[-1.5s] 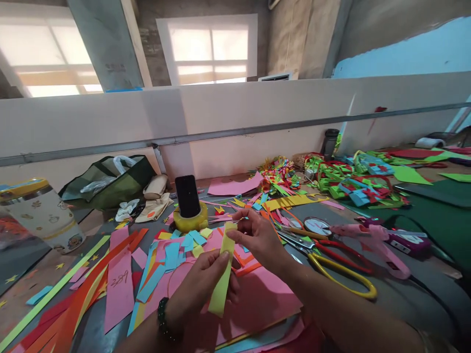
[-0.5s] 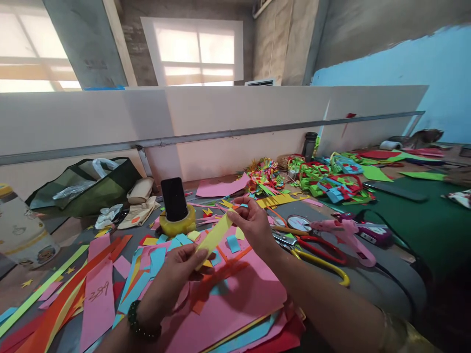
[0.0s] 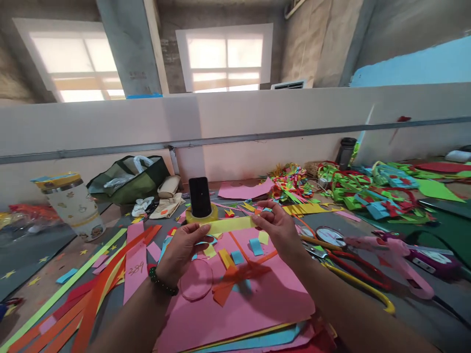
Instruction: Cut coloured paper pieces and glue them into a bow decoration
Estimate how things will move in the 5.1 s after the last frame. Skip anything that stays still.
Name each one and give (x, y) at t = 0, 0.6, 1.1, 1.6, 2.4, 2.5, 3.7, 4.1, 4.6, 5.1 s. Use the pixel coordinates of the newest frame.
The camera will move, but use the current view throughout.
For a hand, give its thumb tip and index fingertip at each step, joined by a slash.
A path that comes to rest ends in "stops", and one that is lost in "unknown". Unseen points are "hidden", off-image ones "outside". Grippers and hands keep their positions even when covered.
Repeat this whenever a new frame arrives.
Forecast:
yellow paper strip: (227, 226) (219, 226) (202, 242) (213, 269) (221, 278) (220, 278) (231, 287) (233, 293) (233, 300) (234, 309)
small pink thread snips: hidden hidden (337, 302) (337, 302) (312, 286) (311, 283) (280, 266) (275, 262) (268, 263) (279, 252)
left hand: (213, 226)/(208, 228) (199, 213)/(197, 221) (203, 227)/(211, 217) (228, 247)/(226, 257) (234, 251)/(236, 266) (232, 248)/(237, 265) (239, 252)/(248, 273) (248, 262)/(253, 280) (252, 271)/(254, 292) (260, 282)/(259, 306)
right hand: (252, 214)/(258, 205) (244, 226)/(244, 218) (225, 297)/(219, 274) unknown

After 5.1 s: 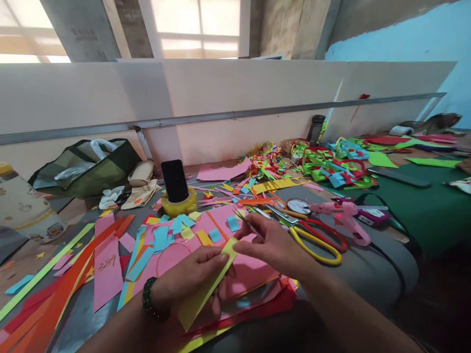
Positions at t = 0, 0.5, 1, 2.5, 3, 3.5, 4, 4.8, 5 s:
yellow paper strip: (210, 282) (219, 256) (218, 237) (214, 259) (202, 272) (220, 266) (221, 267) (226, 264) (227, 261)
small pink thread snips: (250, 226) (256, 222) (232, 244) stops
left hand: (234, 254)/(234, 276) (223, 253)/(218, 270) (220, 244)/(214, 262) (216, 265)/(215, 283) (220, 253)/(225, 289) (228, 264)/(222, 292) (231, 263)/(215, 290) (229, 267)/(224, 294) (225, 265)/(219, 292)
right hand: (237, 240)/(246, 234) (246, 231)/(247, 222) (245, 232)/(244, 230) (232, 255)/(226, 252) (229, 259)/(222, 259) (231, 250)/(223, 255) (226, 258)/(229, 265) (234, 255)/(238, 260) (237, 254)/(238, 258)

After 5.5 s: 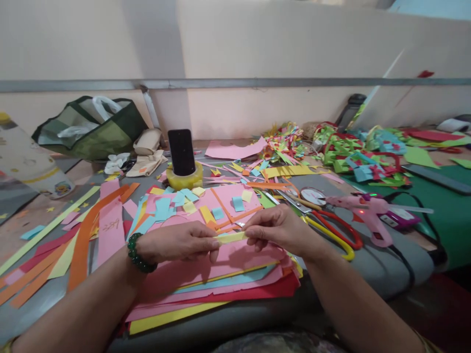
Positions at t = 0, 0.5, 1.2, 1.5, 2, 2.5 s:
yellow paper strip: (228, 237) (230, 234) (227, 242) (224, 246) (232, 239) (252, 186)
left hand: (228, 244)/(214, 263) (227, 235)/(211, 254) (232, 244)/(223, 268) (239, 247)/(225, 271) (229, 243)/(215, 267) (201, 192)/(205, 206)
right hand: (244, 232)/(243, 234) (246, 228)/(244, 231) (235, 237)/(236, 242) (224, 246)/(230, 253) (248, 236)/(254, 244) (271, 200)/(272, 210)

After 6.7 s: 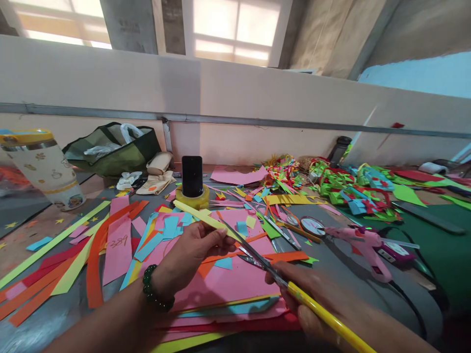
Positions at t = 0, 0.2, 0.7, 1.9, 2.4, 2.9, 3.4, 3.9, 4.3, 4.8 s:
yellow paper strip: (208, 220) (208, 219) (208, 220) (207, 220) (186, 201) (192, 201) (195, 205) (211, 212) (229, 218) (228, 227)
yellow-handled scissors: (291, 288) (292, 289) (291, 289) (294, 289) (326, 268) (328, 266) (331, 262) (336, 256) stops
left hand: (231, 227)/(231, 240) (231, 228)/(231, 241) (232, 228)/(231, 239) (228, 229)/(233, 240) (209, 218)/(204, 221) (212, 220)/(205, 219) (216, 224)/(212, 224) (227, 236)/(224, 236) (229, 247)/(223, 248) (233, 232)/(232, 239)
right hand: (280, 306)/(268, 274) (281, 307)/(268, 276) (285, 304)/(272, 277) (275, 293)/(272, 288) (322, 259)/(313, 246) (283, 242)/(272, 236) (271, 255)/(273, 266) (320, 326)/(307, 311) (220, 211)/(218, 203) (226, 220)/(224, 207)

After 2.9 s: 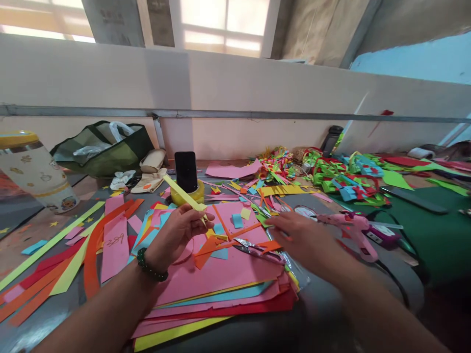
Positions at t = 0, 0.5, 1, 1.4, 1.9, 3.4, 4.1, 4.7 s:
yellow paper strip: (185, 196) (189, 199) (205, 206) (223, 210) (222, 218) (217, 220) (214, 224) (217, 219)
yellow-handled scissors: (320, 250) (324, 246) (328, 240) stops
left hand: (206, 213)/(199, 212) (210, 216)/(206, 217) (221, 228)/(219, 228) (224, 238)/(219, 239) (227, 223)/(227, 231) (213, 220)/(212, 225) unknown
right hand: (276, 230)/(266, 225) (264, 242)/(267, 253) (311, 304)/(299, 292) (213, 203)/(211, 196) (220, 212)/(218, 200) (227, 204)/(225, 193) (222, 205)/(224, 196) (228, 193)/(229, 191)

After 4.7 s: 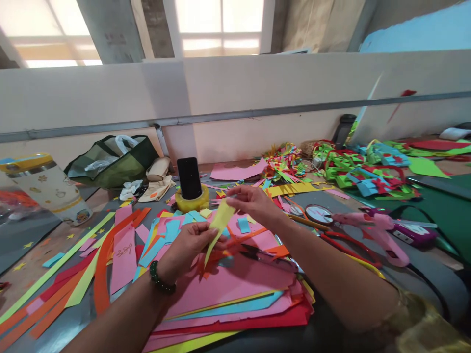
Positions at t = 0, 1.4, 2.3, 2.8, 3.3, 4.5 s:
yellow paper strip: (219, 226) (196, 208) (216, 220) (212, 219) (203, 212) (218, 228)
narrow pink paper strip: hidden (234, 186) (219, 236) (226, 228) (225, 231) hidden
left hand: (222, 228)/(223, 233) (204, 213)/(202, 214) (227, 232)/(228, 234) (219, 225)/(222, 227) (208, 218)/(212, 219) (224, 228)/(227, 238)
right hand: (229, 198)/(230, 195) (248, 184)/(247, 186) (229, 214)/(226, 200) (233, 204)/(233, 194) (231, 209)/(232, 202) (222, 210)/(225, 207)

